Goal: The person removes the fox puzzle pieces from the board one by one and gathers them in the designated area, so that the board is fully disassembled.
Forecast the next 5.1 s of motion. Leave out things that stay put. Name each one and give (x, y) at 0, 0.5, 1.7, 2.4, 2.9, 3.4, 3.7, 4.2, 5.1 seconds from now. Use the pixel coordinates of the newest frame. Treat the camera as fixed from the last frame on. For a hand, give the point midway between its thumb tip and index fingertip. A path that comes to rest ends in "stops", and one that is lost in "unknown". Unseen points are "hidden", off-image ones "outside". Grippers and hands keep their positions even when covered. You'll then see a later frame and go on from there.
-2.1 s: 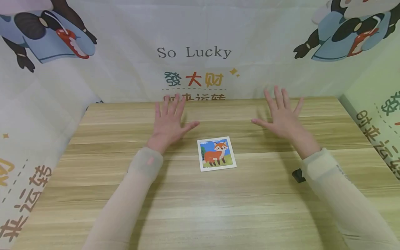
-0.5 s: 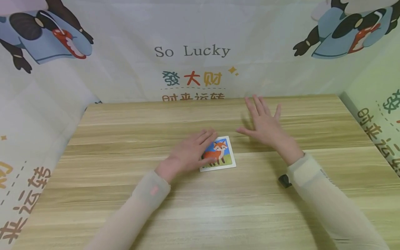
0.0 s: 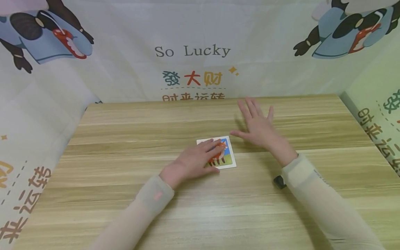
blue and green puzzle piece with cloud: (206, 144) (206, 144) (206, 144) (207, 143) (207, 143) (210, 135) (215, 129) (228, 125) (243, 126)
right hand: (228, 116) (218, 121) (202, 140) (200, 138) (201, 138) (204, 129) (209, 124) (221, 120) (236, 121)

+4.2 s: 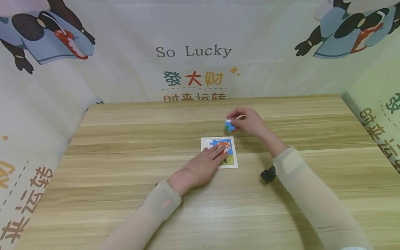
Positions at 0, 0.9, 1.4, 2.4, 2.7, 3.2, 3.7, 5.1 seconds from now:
blue and green puzzle piece with cloud: (229, 126) (244, 126) (244, 130) stops
right hand: (223, 120) (237, 121) (237, 123) (240, 124) (240, 123) (233, 122) (226, 124) (209, 138)

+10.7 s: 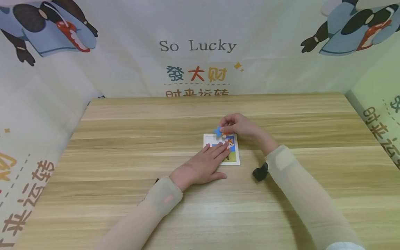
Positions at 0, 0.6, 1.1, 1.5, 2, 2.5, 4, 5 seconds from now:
blue puzzle piece with fox ear: (220, 132) (226, 126) (247, 121) (256, 122) (260, 125) (259, 127) (263, 128) (263, 128)
right hand: (213, 130) (219, 123) (241, 118) (250, 119) (252, 122) (251, 124) (251, 117) (223, 128)

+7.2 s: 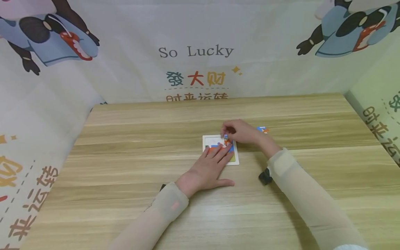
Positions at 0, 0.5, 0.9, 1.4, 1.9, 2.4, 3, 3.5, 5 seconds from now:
puzzle piece with fox face: (227, 140) (230, 140) (229, 139) (239, 124) (252, 120) (262, 123) (272, 127) (274, 130) hidden
right hand: (219, 135) (223, 134) (226, 133) (235, 120) (247, 115) (256, 116) (263, 120) (265, 122) (241, 123)

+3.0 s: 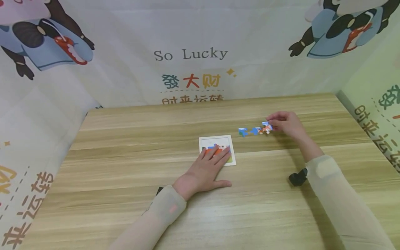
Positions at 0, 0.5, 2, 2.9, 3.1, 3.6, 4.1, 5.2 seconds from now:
green and orange puzzle piece: (206, 149) (206, 149) (206, 149) (206, 149) (206, 149) (206, 149) (206, 148) (223, 136)
right hand: (258, 121) (260, 123) (237, 124) (204, 138) (202, 142) (202, 144) (199, 143) (218, 132)

